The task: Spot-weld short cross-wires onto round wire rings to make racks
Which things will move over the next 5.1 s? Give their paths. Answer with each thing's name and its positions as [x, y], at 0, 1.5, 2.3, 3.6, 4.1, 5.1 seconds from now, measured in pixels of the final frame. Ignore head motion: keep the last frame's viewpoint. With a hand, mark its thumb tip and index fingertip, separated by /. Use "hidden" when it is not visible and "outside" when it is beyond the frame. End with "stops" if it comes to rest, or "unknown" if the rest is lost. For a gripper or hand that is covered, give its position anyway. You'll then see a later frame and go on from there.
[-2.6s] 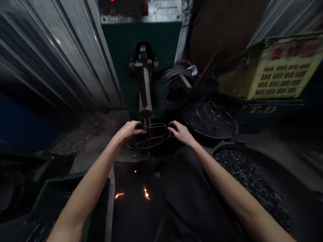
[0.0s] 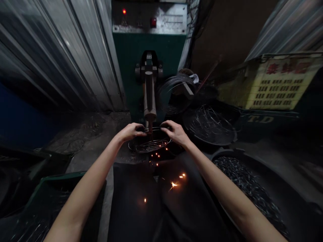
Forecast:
round wire rack: [150, 140] [151, 160] [148, 139] [149, 145] [147, 142] [148, 142]
left hand: [148, 136]/[147, 132] [152, 151]/[151, 146] [148, 135]/[147, 132] [148, 144]/[148, 140] [148, 140]/[147, 136] [148, 136]/[147, 133]
right hand: [163, 129]/[162, 128] [157, 146]/[154, 146] [155, 132]/[154, 133] [153, 144]/[154, 142] [155, 136]/[155, 136] [154, 132]/[153, 132]

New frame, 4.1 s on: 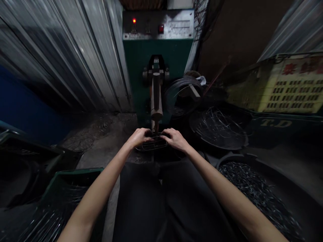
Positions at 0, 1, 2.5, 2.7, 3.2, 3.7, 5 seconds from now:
round wire rack: [153, 142] [153, 142] [155, 142] [154, 140] [153, 142] [162, 141] [155, 144]
left hand: [154, 140]/[153, 136] [153, 136]/[152, 133] [153, 140]/[154, 137] [153, 138]/[154, 134] [154, 135]/[153, 132] [152, 133]/[149, 133] [154, 142]/[152, 140]
right hand: [161, 136]/[161, 137] [159, 132]/[158, 132] [161, 138]/[160, 138] [161, 135]/[160, 134] [159, 132]/[158, 132] [183, 134]/[180, 132] [162, 138]/[163, 138]

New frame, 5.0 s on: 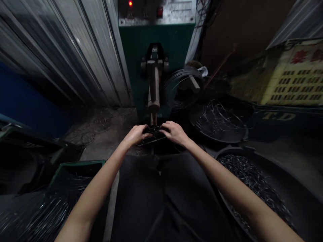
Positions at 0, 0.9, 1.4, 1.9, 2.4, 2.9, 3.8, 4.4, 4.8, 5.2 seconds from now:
round wire rack: [153, 136] [152, 135] [159, 134] [163, 139] [157, 136] [155, 134] [153, 132] [154, 133] [159, 133] [160, 152]
left hand: [151, 134]/[150, 133] [152, 128]/[149, 128] [150, 131]/[147, 130] [146, 138]/[146, 130] [151, 136]/[151, 133] [150, 131]/[149, 130] [148, 125]/[148, 128] [149, 122]/[147, 125] [148, 124]/[146, 127] [144, 143]/[145, 143]
right hand: [160, 131]/[161, 130] [158, 124]/[159, 124] [177, 119]/[172, 119] [173, 132]/[169, 133] [163, 131]/[164, 130] [160, 127]/[160, 126] [159, 126]/[160, 124] [166, 118]/[163, 117] [177, 126]/[172, 125] [176, 145]/[175, 147]

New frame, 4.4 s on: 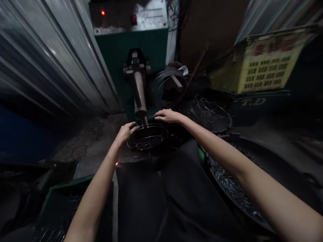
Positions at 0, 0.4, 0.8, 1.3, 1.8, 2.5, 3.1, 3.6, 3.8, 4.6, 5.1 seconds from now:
round wire rack: [147, 137] [152, 135] [156, 155] [164, 157] [164, 159] [150, 141] [149, 136] stops
left hand: [140, 127]/[139, 129] [140, 129]/[138, 132] [139, 149]/[139, 148] [157, 159]/[157, 157] [158, 160]/[158, 159] [144, 138]/[143, 138] [141, 131]/[140, 130] [142, 132]/[141, 132] [142, 131]/[140, 131] [138, 128]/[138, 128] [137, 130]/[138, 129]
right hand: [156, 120]/[154, 120] [169, 126]/[164, 126] [170, 145]/[170, 147] [170, 149]/[171, 151] [170, 149]/[171, 153] [158, 130]/[157, 132] [154, 124]/[154, 126] stops

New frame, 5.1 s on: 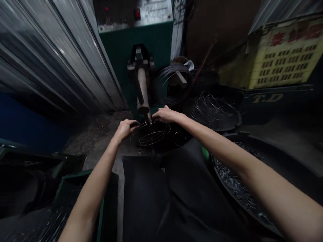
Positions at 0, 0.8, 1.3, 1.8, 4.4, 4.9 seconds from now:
round wire rack: [151, 133] [159, 161] [149, 164] [104, 182] hidden hidden
left hand: [139, 127]/[141, 126] [167, 174]/[151, 161] [154, 169]/[149, 162] [123, 186]/[115, 181] unknown
right hand: [156, 121]/[155, 123] [167, 163]/[165, 165] [160, 174]/[156, 174] [119, 180]/[121, 177] [227, 106]/[228, 100] [232, 99]/[230, 102]

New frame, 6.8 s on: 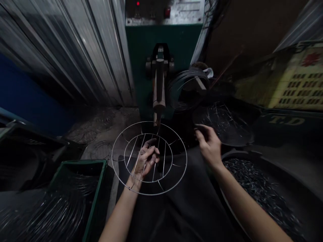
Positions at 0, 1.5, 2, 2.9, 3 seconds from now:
round wire rack: [149, 158] [140, 148] [139, 143] [140, 146] [139, 146]
left hand: [154, 148]/[155, 140] [141, 132]/[142, 126] [140, 128]/[141, 123] [141, 133]/[139, 129] [140, 134]/[137, 131]
right hand: [196, 134]/[195, 127] [164, 122]/[162, 121] [162, 120]/[161, 118] [172, 134]/[170, 132] [167, 127]/[166, 129]

